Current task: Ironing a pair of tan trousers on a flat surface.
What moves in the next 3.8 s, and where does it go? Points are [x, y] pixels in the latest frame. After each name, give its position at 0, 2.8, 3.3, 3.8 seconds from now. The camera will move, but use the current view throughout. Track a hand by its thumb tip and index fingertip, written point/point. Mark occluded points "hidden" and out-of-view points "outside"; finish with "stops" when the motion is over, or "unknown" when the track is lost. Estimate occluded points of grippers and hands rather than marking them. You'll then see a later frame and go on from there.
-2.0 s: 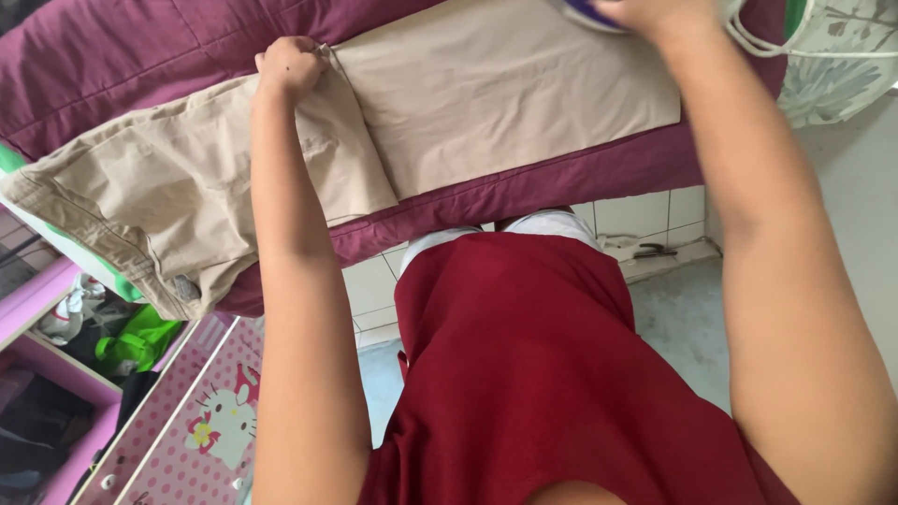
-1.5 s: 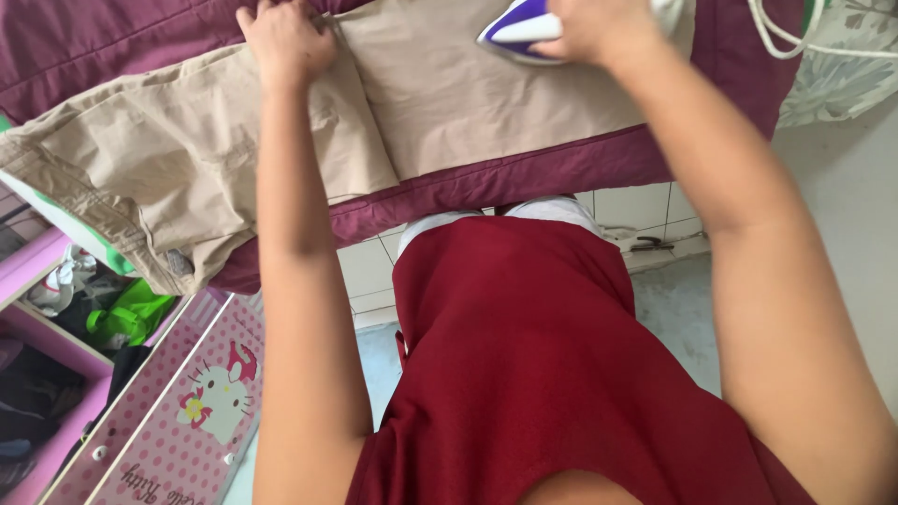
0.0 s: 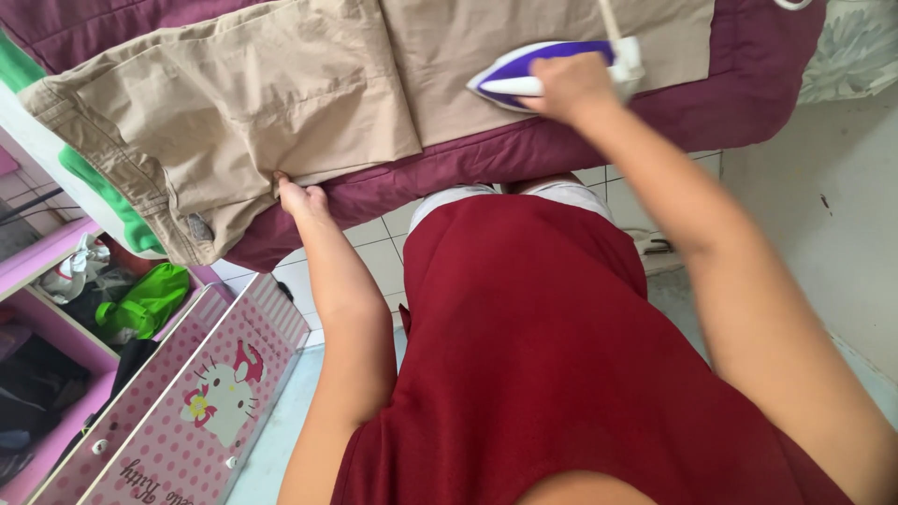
purple and white iron: [554, 76] hidden hidden [500, 73]

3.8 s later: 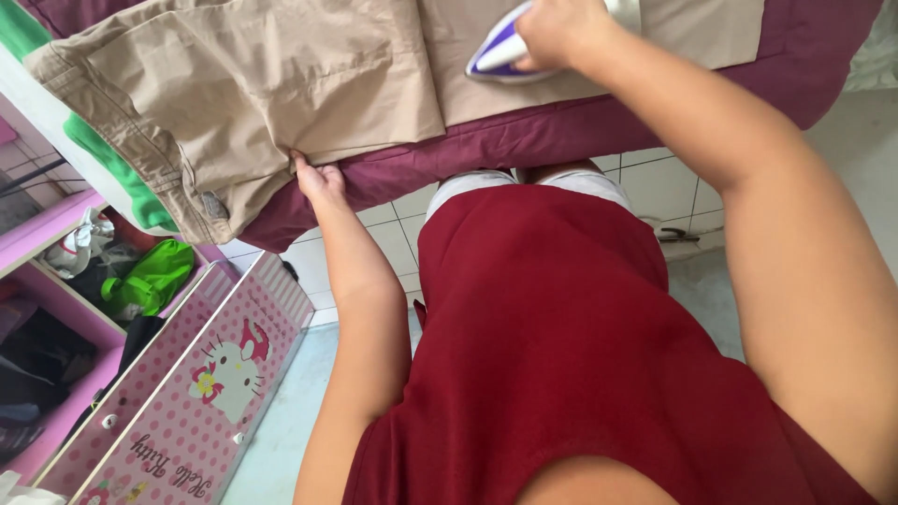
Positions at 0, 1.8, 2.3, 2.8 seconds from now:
purple and white iron: [540, 39] hidden hidden outside
tan trousers: [386, 70] [389, 63] [410, 46] [412, 19]
left hand: [290, 148]/[300, 138] [245, 165]/[263, 162] [249, 74]/[280, 84] [695, 33]/outside

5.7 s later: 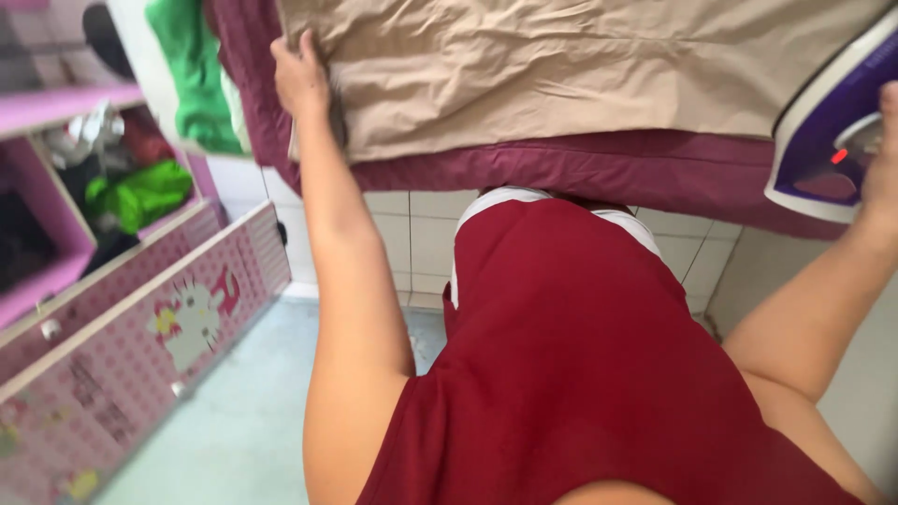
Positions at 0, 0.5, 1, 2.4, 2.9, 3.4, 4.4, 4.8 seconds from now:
purple and white iron: hidden [819, 180] hidden hidden hidden [864, 22] [811, 43] [730, 33]
tan trousers: [547, 70] [465, 88] [484, 116] [527, 55] stops
left hand: [307, 32]/[287, 41] [217, 86]/[219, 113] [289, 160]/[308, 154] [683, 140]/[675, 77] [761, 148]/[794, 117] [743, 202]/[748, 142] [400, 118]/[361, 157] [513, 30]/outside

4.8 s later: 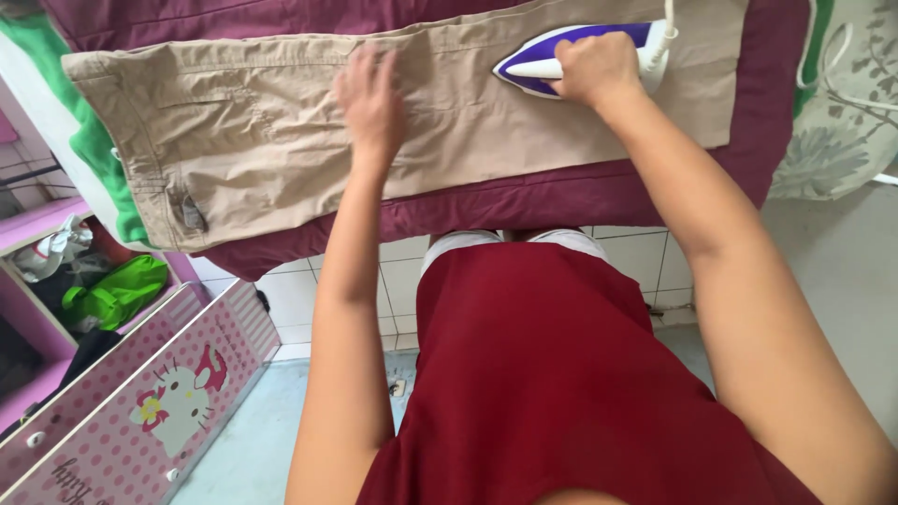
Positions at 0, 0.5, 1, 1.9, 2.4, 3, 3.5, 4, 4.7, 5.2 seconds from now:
purple and white iron: [582, 62] [601, 49] [597, 47] [590, 53] [582, 56] [546, 49] [539, 71] [475, 66] [522, 64] [408, 79]
tan trousers: [407, 115] [407, 115] [407, 115] [407, 115] [407, 115] [407, 115] [389, 125] [411, 135] [406, 139] [402, 147]
left hand: [389, 94]/[385, 56] [434, 20]/[422, 18] [465, 12]/[456, 5] outside outside [171, 70]/[126, 51] [132, 84]/[86, 80] [167, 162]/[155, 176] [135, 128]/[76, 123] [240, 55]/[218, 74]
right hand: [551, 82]/[571, 63] [565, 63]/[590, 51] [566, 66]/[588, 50] [557, 82]/[575, 62] [551, 84]/[568, 66] [519, 64]/[540, 54] [515, 88]/[540, 86] [450, 81]/[471, 77] [492, 74]/[518, 72] [387, 91]/[399, 89]

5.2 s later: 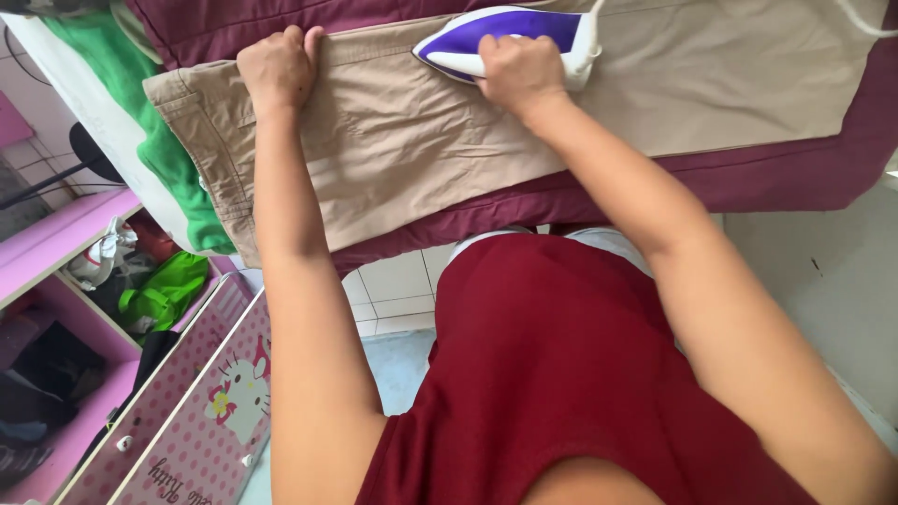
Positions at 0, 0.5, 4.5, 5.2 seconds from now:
purple and white iron: [505, 46] [652, 22] [608, 154] [730, 134]
tan trousers: [484, 119] [485, 111] [489, 146] [496, 139]
left hand: [320, 27]/[295, 48] [309, 28]/[291, 55] [265, 230]/[253, 229] [256, 234]/[252, 254]
right hand: [480, 61]/[494, 57] [628, 30]/[641, 11] [585, 172]/[593, 151] [712, 146]/[736, 126]

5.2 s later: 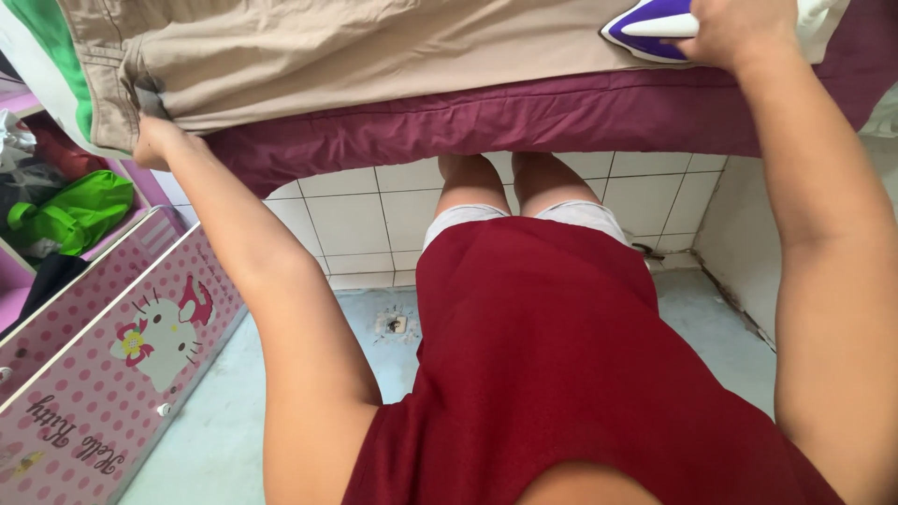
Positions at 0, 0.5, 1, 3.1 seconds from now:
purple and white iron: [688, 28] [615, 20] [832, 26] hidden
tan trousers: [442, 45] [462, 31] [462, 31] [450, 19]
left hand: [138, 112]/[136, 141] outside outside outside
right hand: [667, 43]/[694, 18] [591, 15]/[617, 4] outside unknown

